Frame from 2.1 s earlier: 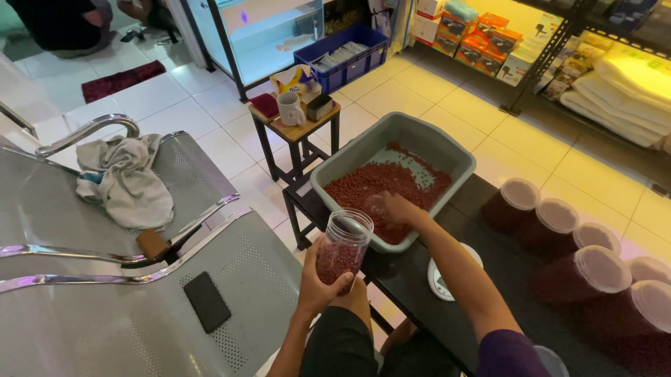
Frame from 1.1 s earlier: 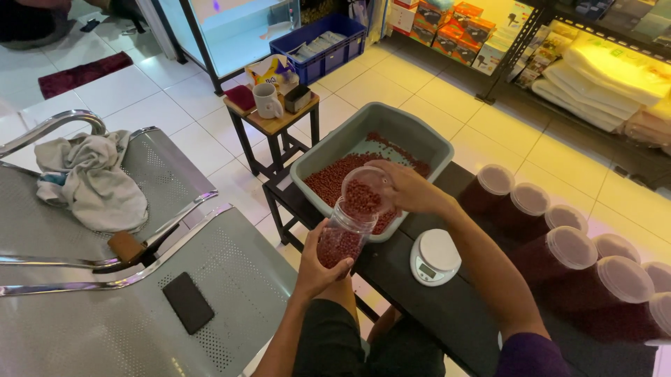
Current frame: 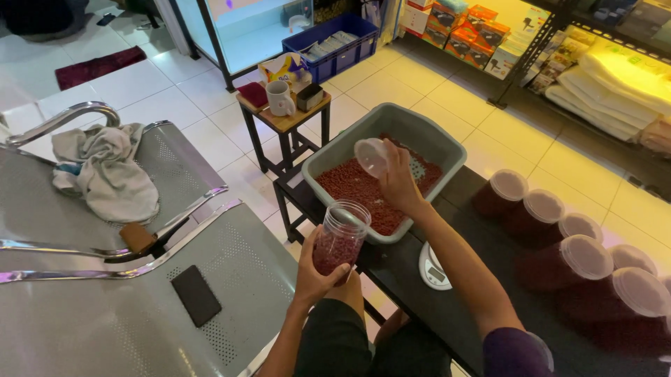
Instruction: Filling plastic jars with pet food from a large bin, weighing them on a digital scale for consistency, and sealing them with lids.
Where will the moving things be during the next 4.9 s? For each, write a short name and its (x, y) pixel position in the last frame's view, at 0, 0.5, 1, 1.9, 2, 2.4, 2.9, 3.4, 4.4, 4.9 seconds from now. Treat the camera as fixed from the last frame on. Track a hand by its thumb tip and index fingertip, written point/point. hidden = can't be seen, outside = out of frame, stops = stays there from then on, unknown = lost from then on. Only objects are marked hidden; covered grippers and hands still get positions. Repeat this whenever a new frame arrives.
clear plastic jar: (340, 240) (325, 241) (344, 238) (353, 239) (352, 239) (344, 236) (340, 239) (356, 232) (355, 236) (350, 239)
small clear plastic scoop cup: (373, 157) (337, 185) (379, 174) (366, 194) (364, 196) (385, 166) (353, 195) (390, 166) (365, 193) (383, 170)
left hand: (350, 268)/(321, 226) (333, 266)/(306, 229) (354, 266)/(326, 223) (363, 261)/(334, 216) (363, 261)/(334, 216) (354, 265)/(323, 221) (351, 269)/(319, 225) (364, 260)/(337, 218) (365, 258)/(338, 216) (359, 264)/(331, 222)
right hand: (386, 167)/(380, 141) (343, 187)/(334, 174) (392, 174)/(384, 162) (394, 197)/(370, 167) (393, 200)/(368, 174) (391, 178)/(376, 166) (350, 204)/(340, 188) (404, 164)/(396, 156) (396, 189)/(382, 190) (395, 183)/(384, 165)

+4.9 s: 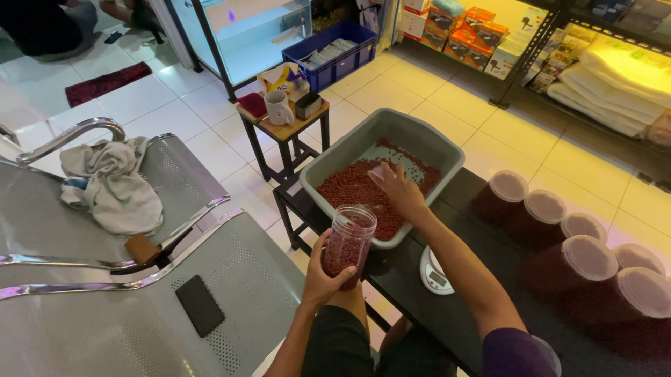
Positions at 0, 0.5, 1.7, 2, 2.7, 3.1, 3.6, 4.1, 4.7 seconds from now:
clear plastic jar: (348, 244) (335, 241) (345, 245) (343, 244) (334, 240) (350, 237) (357, 241) (356, 243) (337, 241)
small clear plastic scoop cup: (382, 175) (364, 207) (353, 212) (374, 169) (344, 187) (385, 174) (370, 197) (369, 205) (365, 211)
left hand: (357, 269)/(329, 228) (346, 268)/(312, 228) (358, 270)/(326, 227) (357, 272)/(324, 230) (345, 265)/(315, 230) (361, 264)/(331, 223) (369, 266)/(340, 223) (368, 270)/(338, 226) (351, 272)/(317, 231)
right hand: (393, 187)/(382, 170) (361, 212)/(359, 201) (376, 210)/(362, 208) (385, 181)/(381, 154) (350, 190)/(331, 184) (398, 178)/(391, 163) (393, 197)/(373, 169) (394, 202)/(375, 189) (377, 219)/(366, 212)

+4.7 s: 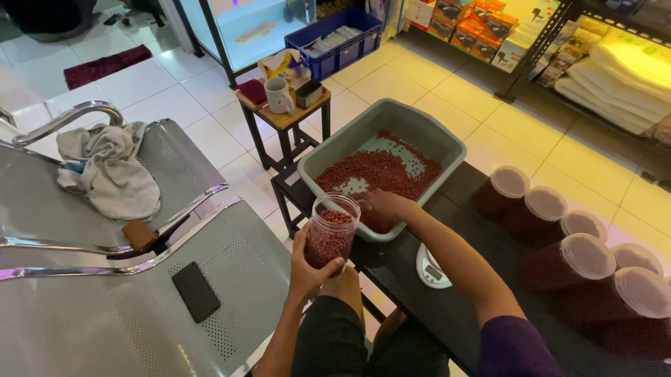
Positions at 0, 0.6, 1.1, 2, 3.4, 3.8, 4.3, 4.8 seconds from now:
clear plastic jar: (330, 231) (336, 229) (349, 230) (349, 231) (342, 234) (345, 236) (345, 235) (330, 239)
small clear plastic scoop cup: (362, 202) (392, 170) (369, 185) (360, 196) (376, 175) (358, 195) (356, 196) (379, 156)
left hand: (343, 262)/(311, 220) (348, 258)/(318, 215) (360, 256)/(332, 212) (360, 256)/(331, 214) (352, 262)/(324, 219) (357, 261)/(328, 218) (356, 262)/(326, 219) (342, 262)/(312, 228)
right hand: (373, 210)/(362, 202) (401, 176)/(393, 162) (384, 185)/(369, 151) (383, 196)/(362, 179) (395, 174)/(381, 154) (383, 188)/(356, 163) (380, 195)/(362, 181) (379, 159)/(392, 144)

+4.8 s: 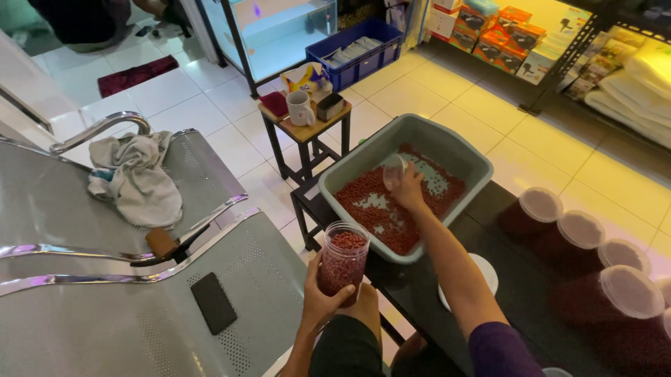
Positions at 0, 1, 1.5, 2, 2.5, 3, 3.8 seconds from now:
clear plastic jar: (342, 260) (368, 258) (368, 261) (366, 261) (362, 266) (353, 263) (364, 266)
small clear plastic scoop cup: (394, 173) (396, 192) (377, 224) (385, 211) (385, 207) (382, 217) (374, 232)
left hand: (354, 285)/(324, 247) (377, 283)/(350, 242) (381, 290)/(348, 243) (381, 293)/(346, 244) (375, 295)/(344, 253) (368, 291)/(336, 252) (381, 296)/(349, 248)
right hand: (395, 175)/(409, 160) (410, 189)/(399, 171) (400, 223)/(375, 201) (407, 216)/(390, 200) (399, 214)/(386, 193) (397, 217)/(370, 213) (398, 227)/(370, 198)

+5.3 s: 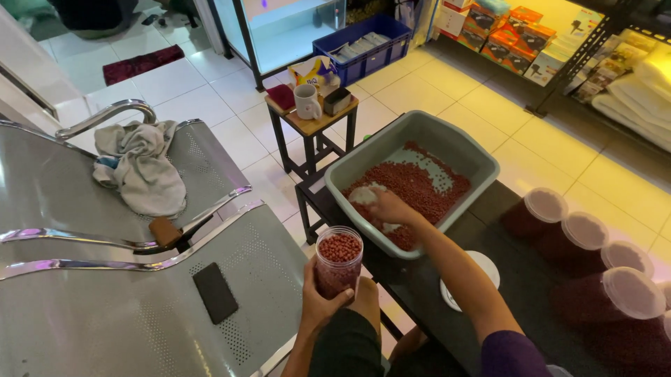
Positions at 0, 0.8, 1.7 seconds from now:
clear plastic jar: (339, 263) (361, 261) (361, 254)
small clear plastic scoop cup: (365, 198) (383, 215) (392, 196)
left hand: (351, 289)/(321, 250) (371, 286)/(344, 245) (377, 289)/(344, 241)
right hand: (371, 207)/(370, 186) (398, 218)/(388, 189) (403, 211)/(392, 188)

